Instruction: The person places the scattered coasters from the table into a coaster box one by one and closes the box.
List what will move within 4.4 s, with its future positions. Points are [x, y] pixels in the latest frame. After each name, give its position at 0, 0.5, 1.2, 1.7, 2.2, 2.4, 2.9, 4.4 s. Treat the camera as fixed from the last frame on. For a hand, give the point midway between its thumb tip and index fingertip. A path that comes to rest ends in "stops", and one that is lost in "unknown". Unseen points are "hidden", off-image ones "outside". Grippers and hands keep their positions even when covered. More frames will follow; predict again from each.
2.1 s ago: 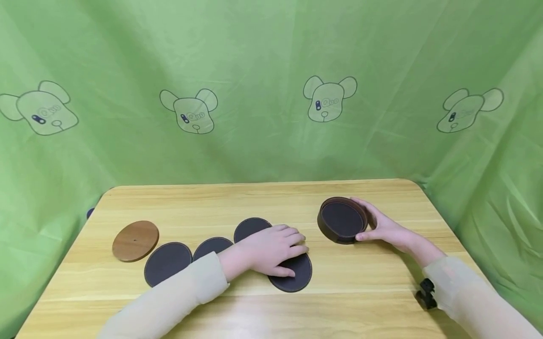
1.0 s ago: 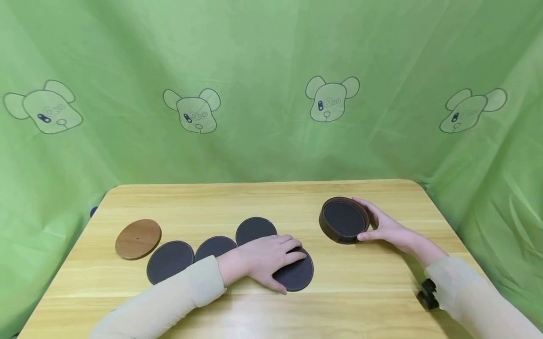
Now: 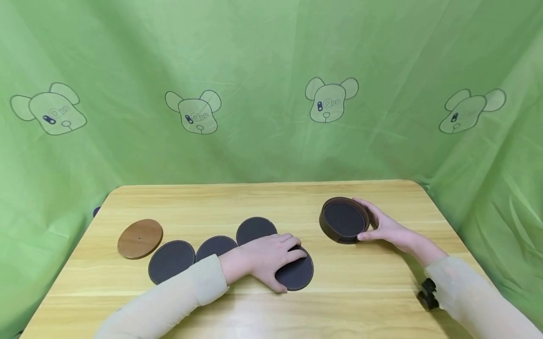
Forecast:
round black coaster: [293, 268] [296, 265] [317, 241] [327, 227] [337, 217] [339, 216] [346, 216] [347, 218]
left hand: [309, 270] [313, 266] [332, 242] [343, 229] [352, 219] [354, 216] [361, 218] [361, 224]

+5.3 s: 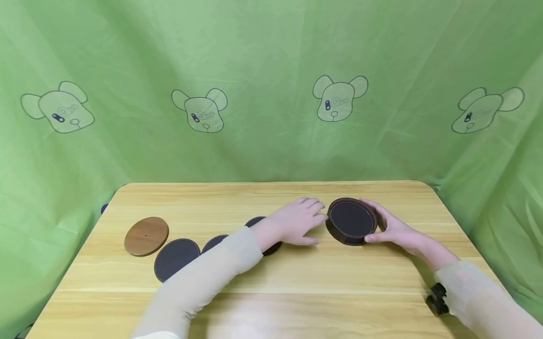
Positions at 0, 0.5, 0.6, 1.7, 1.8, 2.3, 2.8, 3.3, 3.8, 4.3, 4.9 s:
round black coaster: [263, 235] [263, 235] [263, 235] [262, 236] [262, 236] [264, 236] [268, 231] [286, 222] [307, 217] [327, 216] [346, 217]
left hand: [336, 228] [315, 231] [311, 231] [285, 239] [285, 239] [286, 238] [290, 233] [306, 224] [326, 220] [345, 218] [362, 219]

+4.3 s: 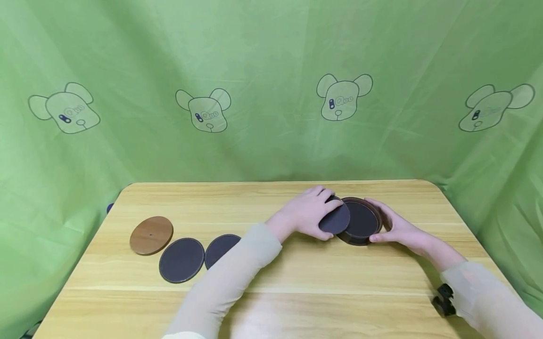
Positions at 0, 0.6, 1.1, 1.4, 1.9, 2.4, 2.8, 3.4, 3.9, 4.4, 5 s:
round black coaster: [332, 216] [350, 217] [356, 219] stops
left hand: [350, 218] [366, 219] [372, 220] [374, 221] [376, 222] [377, 223] [371, 221] [355, 221] [340, 227] [314, 236] [287, 245]

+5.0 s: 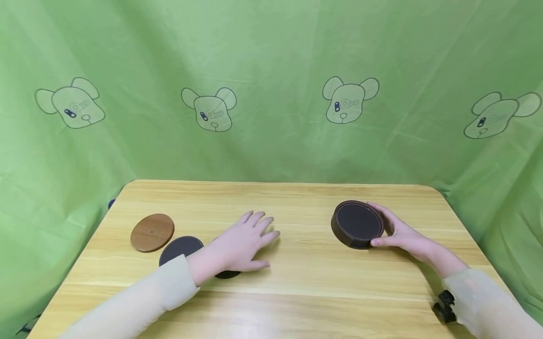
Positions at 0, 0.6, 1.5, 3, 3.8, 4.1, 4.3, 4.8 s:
round black coaster: [227, 270] [227, 270] [228, 255] [262, 248] [292, 240] [300, 235] [305, 233] [323, 229]
left hand: [289, 247] [265, 260] [256, 259] [286, 254] [315, 246] [322, 241] [328, 239] [345, 235]

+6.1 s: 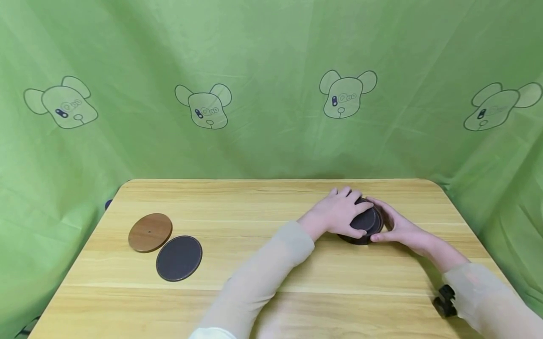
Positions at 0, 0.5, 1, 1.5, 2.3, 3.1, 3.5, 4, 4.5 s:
left hand: [381, 218] [383, 221] [383, 222] [383, 224] [363, 217] [327, 215] [309, 221] [286, 230] [258, 235]

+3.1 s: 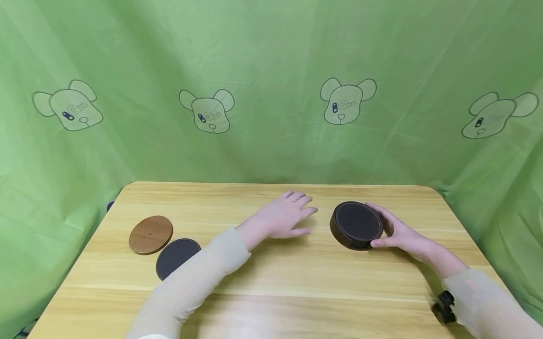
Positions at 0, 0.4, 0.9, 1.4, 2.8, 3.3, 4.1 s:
left hand: [326, 219] [308, 225] [286, 234] [258, 238] [218, 255] [211, 259] [212, 260]

